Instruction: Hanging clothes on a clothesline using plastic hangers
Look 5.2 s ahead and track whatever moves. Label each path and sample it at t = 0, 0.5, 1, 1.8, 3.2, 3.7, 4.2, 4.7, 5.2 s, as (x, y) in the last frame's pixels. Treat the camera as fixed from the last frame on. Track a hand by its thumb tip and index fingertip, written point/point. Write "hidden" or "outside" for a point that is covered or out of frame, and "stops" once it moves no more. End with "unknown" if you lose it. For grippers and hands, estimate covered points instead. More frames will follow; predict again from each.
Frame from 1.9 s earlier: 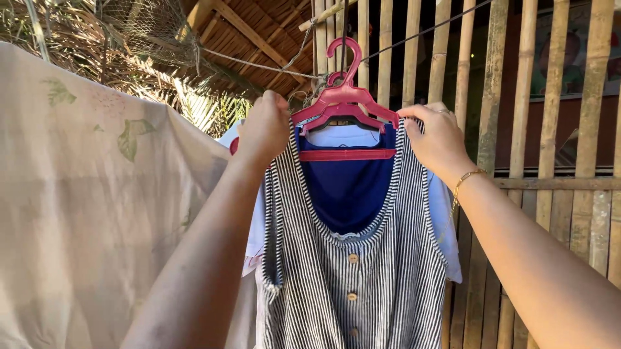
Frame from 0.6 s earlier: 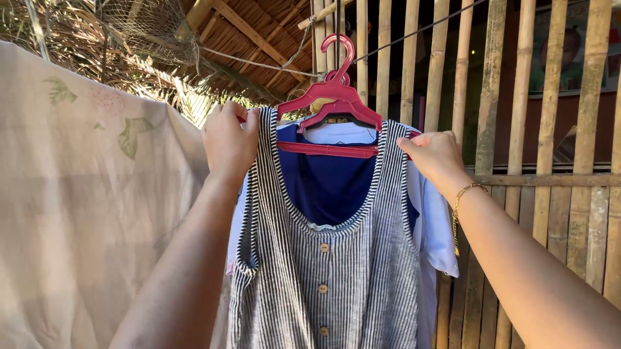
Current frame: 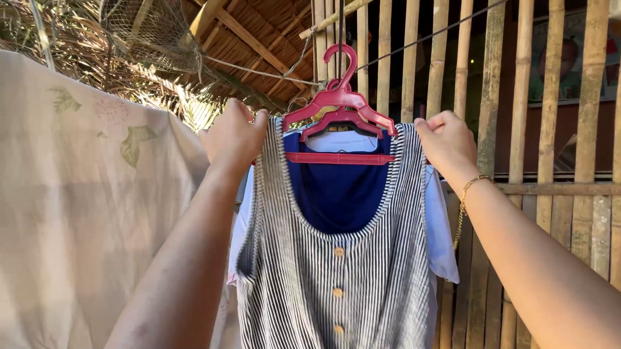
striped sleeveless top: (338, 262) (341, 265) (337, 264) (345, 267) (343, 275) (347, 276) (335, 272) (356, 268) (345, 273)
left hand: (264, 113)/(248, 121) (280, 121)/(282, 124) (255, 142)/(245, 143) (264, 141)/(253, 134) (262, 280)/(244, 280) (251, 268)/(244, 270) (256, 234)/(250, 213) (363, 229)/(354, 205) (344, 241)/(337, 234)
right hand: (414, 123)/(423, 129) (395, 124)/(392, 120) (351, 141)/(348, 137) (287, 150)/(293, 152) (308, 223)/(314, 224) (319, 226)/(324, 224) (401, 205)/(424, 189) (416, 246)/(427, 255) (457, 261)/(463, 273)

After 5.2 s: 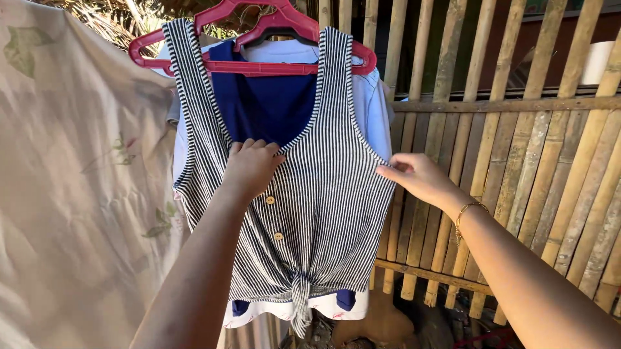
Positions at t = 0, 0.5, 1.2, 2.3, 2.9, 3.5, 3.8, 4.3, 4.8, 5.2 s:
striped sleeveless top: (281, 186) (296, 183) (263, 186) (271, 188) (269, 194) (287, 195) (283, 193) (286, 195) (281, 188) (286, 186)
dark pink plastic hanger: (257, 19) (257, 19) (262, 21) (265, 40) (264, 42) (274, 39) (276, 33) (276, 31) (273, 30) (280, 26)
left hand: (282, 157)/(278, 152) (287, 155)/(284, 144) (198, 63)/(187, 47) (221, 63)/(209, 52) (205, 58)/(203, 46) (207, 45)/(210, 45) (209, 39)/(208, 40) (211, 24)/(208, 56) (183, 44)/(187, 38) (182, 31)/(185, 36)
right hand: (382, 171)/(388, 182) (369, 155)/(377, 156) (358, 70)/(363, 57) (325, 65)/(329, 48) (330, 57)/(331, 45) (341, 53)/(338, 42) (339, 33)/(337, 36) (338, 28)/(334, 47) (362, 47)/(359, 38) (369, 36)/(366, 40)

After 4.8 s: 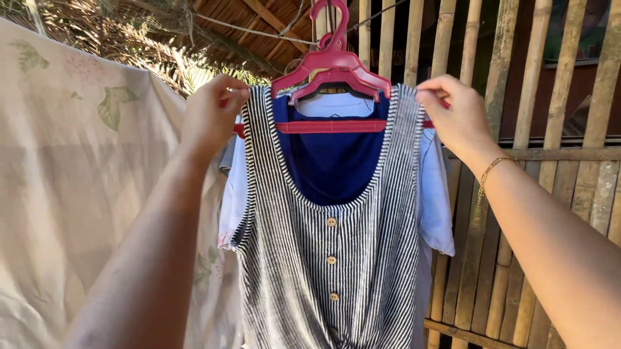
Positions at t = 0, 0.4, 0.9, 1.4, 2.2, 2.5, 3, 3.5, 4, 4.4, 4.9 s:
striped sleeveless top: (332, 240) (335, 237) (338, 244) (325, 232) (317, 230) (316, 230) (318, 234) (325, 234) (322, 236) (328, 230) (325, 231)
dark pink plastic hanger: (331, 80) (336, 75) (335, 79) (324, 118) stops
left hand: (244, 93)/(247, 88) (241, 80)/(242, 86) (275, 85)/(272, 85) (264, 138)/(249, 111) (221, 228)/(209, 227) (226, 243)/(208, 235) (223, 258)/(217, 252) (234, 276)/(228, 271) (245, 299)/(237, 293) (238, 304)/(230, 300) (230, 335)/(224, 326)
right hand: (423, 94)/(420, 86) (430, 84)/(424, 88) (395, 99)/(402, 84) (397, 139)/(411, 121) (403, 230)/(415, 241) (411, 242)/(420, 232) (405, 252)/(415, 265) (401, 282)/(410, 287) (398, 313)/(406, 314) (418, 302)/(426, 299) (420, 320)/(426, 329)

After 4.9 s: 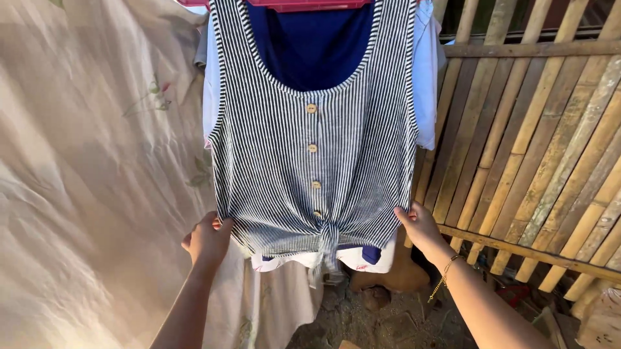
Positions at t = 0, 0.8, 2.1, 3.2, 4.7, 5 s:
left hand: (229, 224)/(224, 218) (246, 248)/(238, 245) (312, 239)/(308, 235) (266, 207)/(267, 204) (240, 71)/(236, 82) (208, 75)/(207, 80)
right hand: (398, 210)/(403, 217) (365, 249)/(372, 251) (324, 240)/(328, 239) (341, 200)/(342, 196) (395, 77)/(407, 67) (410, 79)/(421, 71)

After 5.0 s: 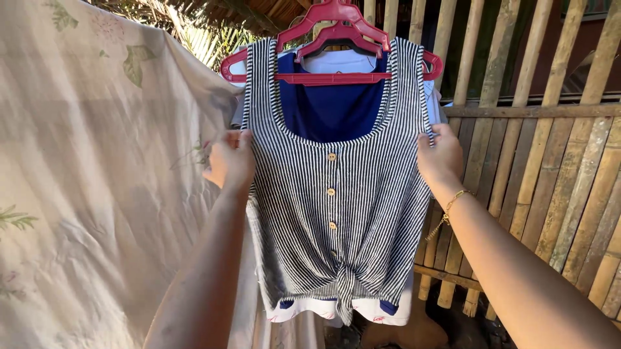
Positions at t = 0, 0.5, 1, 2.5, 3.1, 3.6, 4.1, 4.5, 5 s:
left hand: (248, 133)/(246, 137) (259, 115)/(245, 109) (299, 87)/(273, 37) (312, 127)/(298, 82) (332, 143)/(318, 94) (448, 171)/(438, 115) outside outside outside
right hand: (420, 138)/(428, 131) (404, 124)/(412, 112) (372, 97)/(397, 50) (384, 109)/(398, 70) (451, 143)/(438, 95) outside/(580, 160) outside outside outside

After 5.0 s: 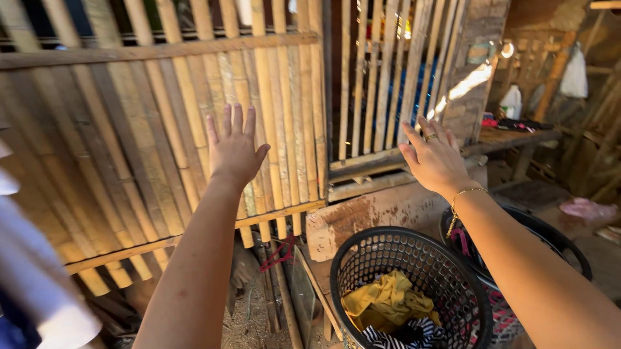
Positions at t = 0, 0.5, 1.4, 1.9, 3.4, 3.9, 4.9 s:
bright pink plastic hanger: hidden hidden (477, 278) (477, 278) (495, 276) (528, 233) (424, 235)
left hand: (269, 146)/(252, 110) (319, 162)/(306, 135) (417, 224)/(405, 203) (450, 252)/(446, 235) (463, 290)/(455, 290) (491, 258)/(481, 256) (384, 259)/(377, 271)
right hand: (402, 145)/(405, 125) (433, 161)/(435, 146) (485, 226)/(482, 217) (497, 273)/(492, 263) (515, 280)/(515, 272) (538, 231)/(549, 236) (408, 233)/(416, 233)

